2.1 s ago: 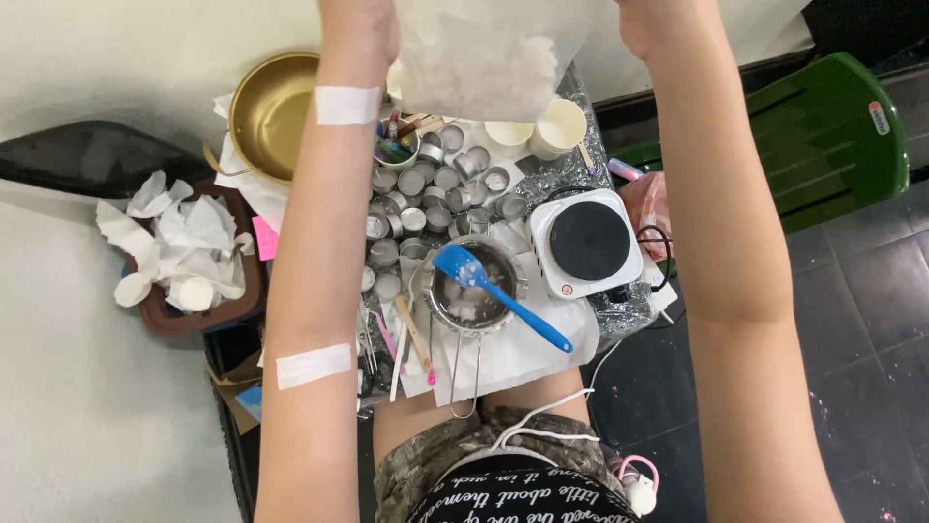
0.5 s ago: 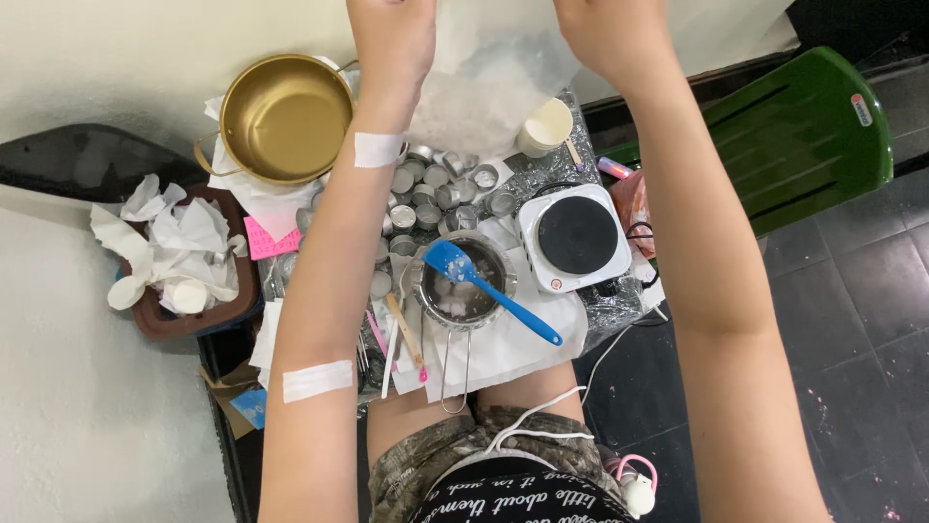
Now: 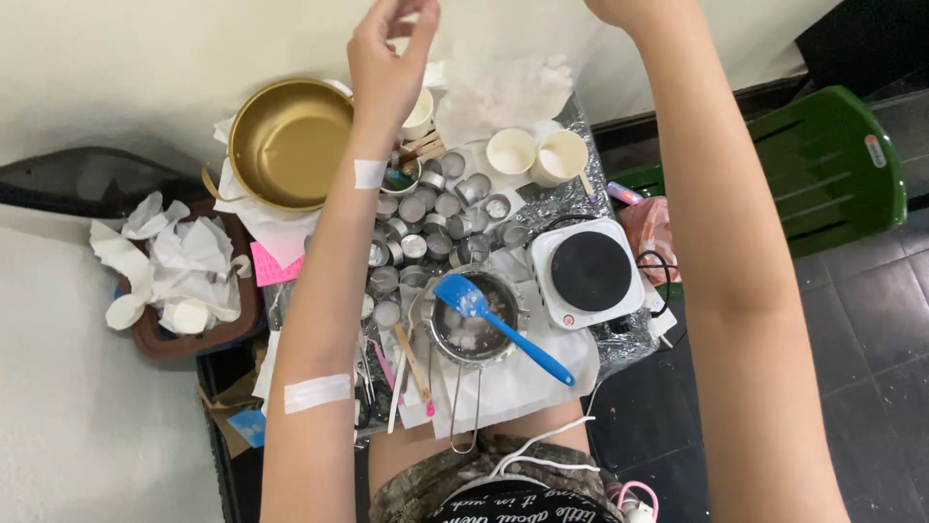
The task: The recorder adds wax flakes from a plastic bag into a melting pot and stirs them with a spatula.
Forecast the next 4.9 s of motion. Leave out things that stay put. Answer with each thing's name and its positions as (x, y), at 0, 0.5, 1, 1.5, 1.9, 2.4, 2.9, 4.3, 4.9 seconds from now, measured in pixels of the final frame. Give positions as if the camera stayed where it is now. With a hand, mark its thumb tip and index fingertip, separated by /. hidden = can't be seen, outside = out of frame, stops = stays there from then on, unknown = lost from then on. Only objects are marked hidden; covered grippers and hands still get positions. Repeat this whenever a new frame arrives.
blue silicone spatula: (502, 328) (502, 328) (502, 328) (506, 330) (515, 317) (524, 316) (511, 332) (497, 338) (463, 339)
left hand: (432, 9)/outside (413, 135)/(397, 97) (418, 360)/(411, 335) (469, 375)/(447, 347) (471, 362)/(465, 347) (471, 367)/(463, 348) (474, 369)/(457, 362) (469, 368)/(449, 366) (478, 308)/(475, 289)

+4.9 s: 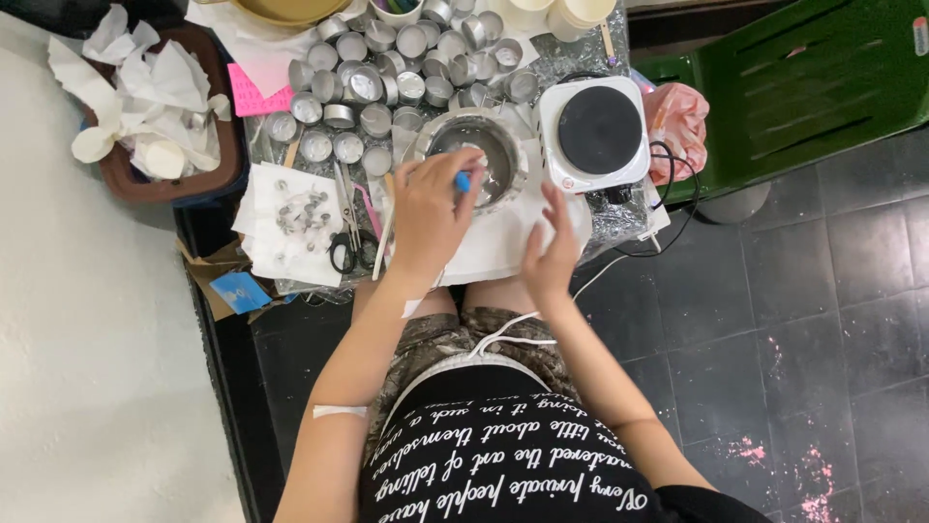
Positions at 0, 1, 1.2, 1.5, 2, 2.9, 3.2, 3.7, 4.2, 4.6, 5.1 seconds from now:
blue silicone spatula: (463, 177) (454, 175) (462, 182) (474, 187) (505, 166) (544, 167) (524, 192) (549, 177) (531, 167) (542, 160) (535, 147)
left hand: (478, 181)/(478, 156) (470, 174)/(467, 153) (478, 180)/(474, 159) (498, 193)/(485, 164) (486, 218)/(454, 170) (458, 256)/(443, 227) (456, 252)/(438, 218) stops
right hand: (535, 221)/(548, 185) (573, 239)/(557, 211) (546, 231)/(546, 200) (552, 228)/(564, 164) (504, 169)/(507, 156) (562, 169)/(563, 162) (540, 198)/(546, 193) (564, 171)/(561, 171) (550, 159)/(549, 161) (554, 147)/(549, 150) (549, 110)/(550, 129)

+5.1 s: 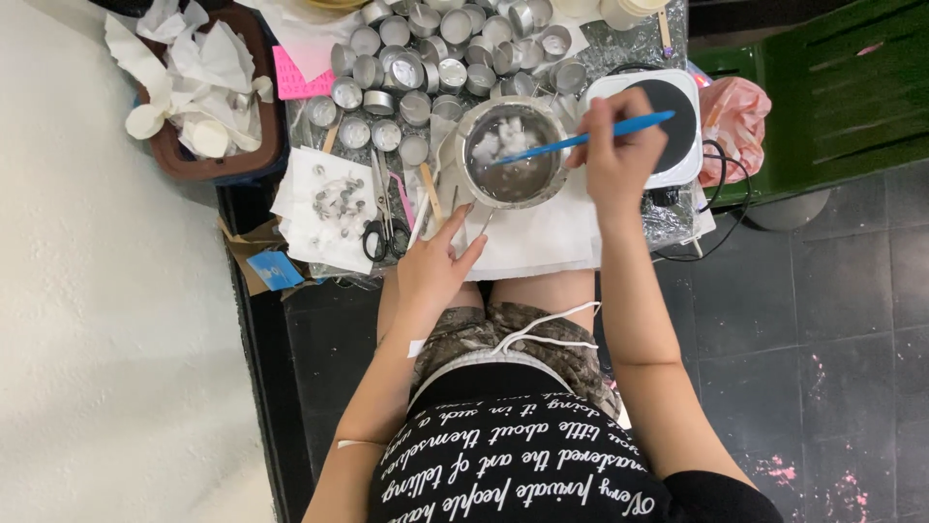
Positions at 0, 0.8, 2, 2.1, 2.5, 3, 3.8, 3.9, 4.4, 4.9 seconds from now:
blue silicone spatula: (578, 139) (587, 151) (536, 147) (541, 150) (554, 167) (583, 157) (586, 184) (602, 178) (565, 166) (582, 164)
right hand: (597, 101)/(595, 121) (606, 117)/(598, 130) (541, 108)/(542, 119) (547, 114)/(547, 125) (563, 141)/(565, 152) (589, 144)/(601, 131) (606, 179)/(610, 172) (633, 172)/(635, 165) (577, 158)/(578, 150) (597, 163)/(607, 153)

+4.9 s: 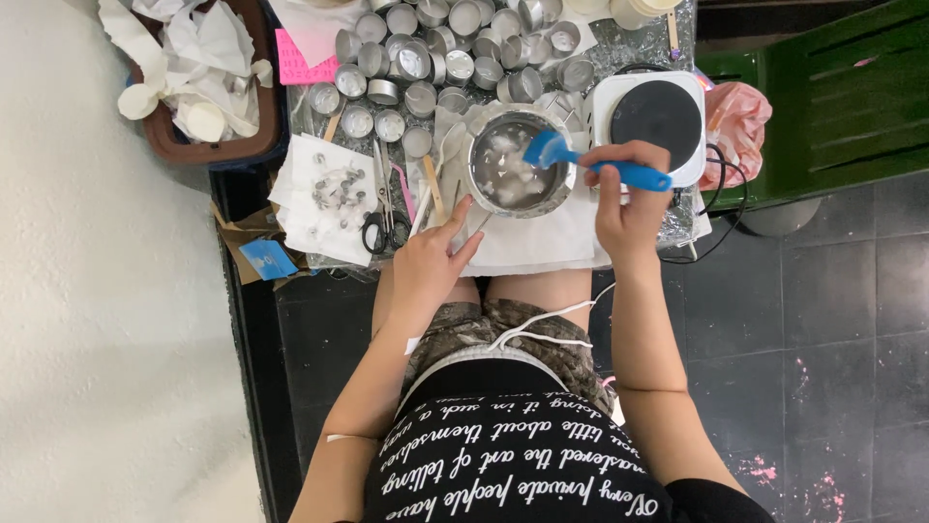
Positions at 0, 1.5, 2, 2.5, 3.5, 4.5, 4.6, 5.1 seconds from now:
blue silicone spatula: (591, 163) (581, 170) (568, 166) (584, 169) (581, 174) (581, 168) (592, 163) (569, 179)
right hand: (606, 162)/(616, 153) (595, 162)/(596, 156) (584, 166)/(588, 153) (598, 168)/(598, 161) (607, 163)/(607, 155) (618, 161)/(610, 157) (634, 159)/(628, 155) (594, 176)/(592, 173)

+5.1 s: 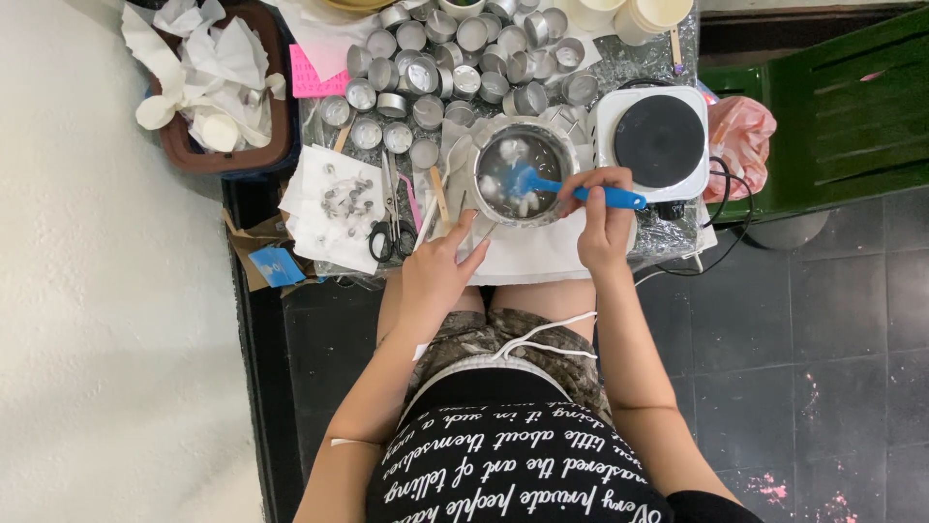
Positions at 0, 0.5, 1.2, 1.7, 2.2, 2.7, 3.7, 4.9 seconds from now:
blue silicone spatula: (572, 190) (615, 186) (566, 202) (576, 213) (587, 195) (581, 208) (578, 191) (588, 203)
right hand: (596, 188)/(594, 184) (639, 197)/(639, 193) (616, 208)/(606, 209) (588, 221)/(586, 219) (639, 200)/(627, 201) (612, 199)/(598, 204) (628, 182)/(610, 188) (596, 206)/(593, 198)

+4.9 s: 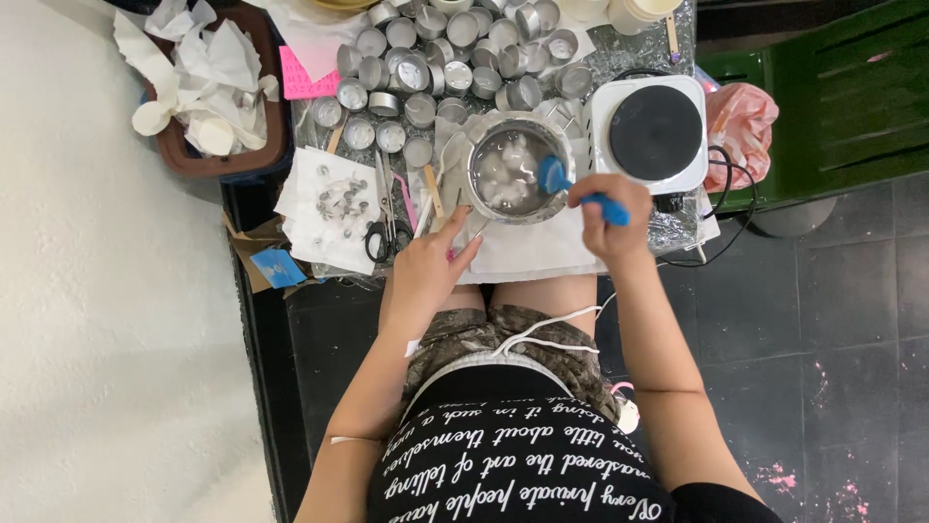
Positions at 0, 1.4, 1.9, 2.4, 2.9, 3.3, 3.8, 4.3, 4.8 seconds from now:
blue silicone spatula: (582, 193) (611, 180) (577, 171) (575, 194) (586, 179) (580, 190) (579, 186) (584, 177) (579, 166)
right hand: (589, 197)/(587, 188) (650, 164)/(636, 165) (626, 143)/(613, 149) (606, 186)/(593, 182) (623, 173)/(612, 174) (608, 173)/(596, 177) (611, 162)/(598, 168) (610, 154)/(601, 158) (600, 149)/(594, 157)

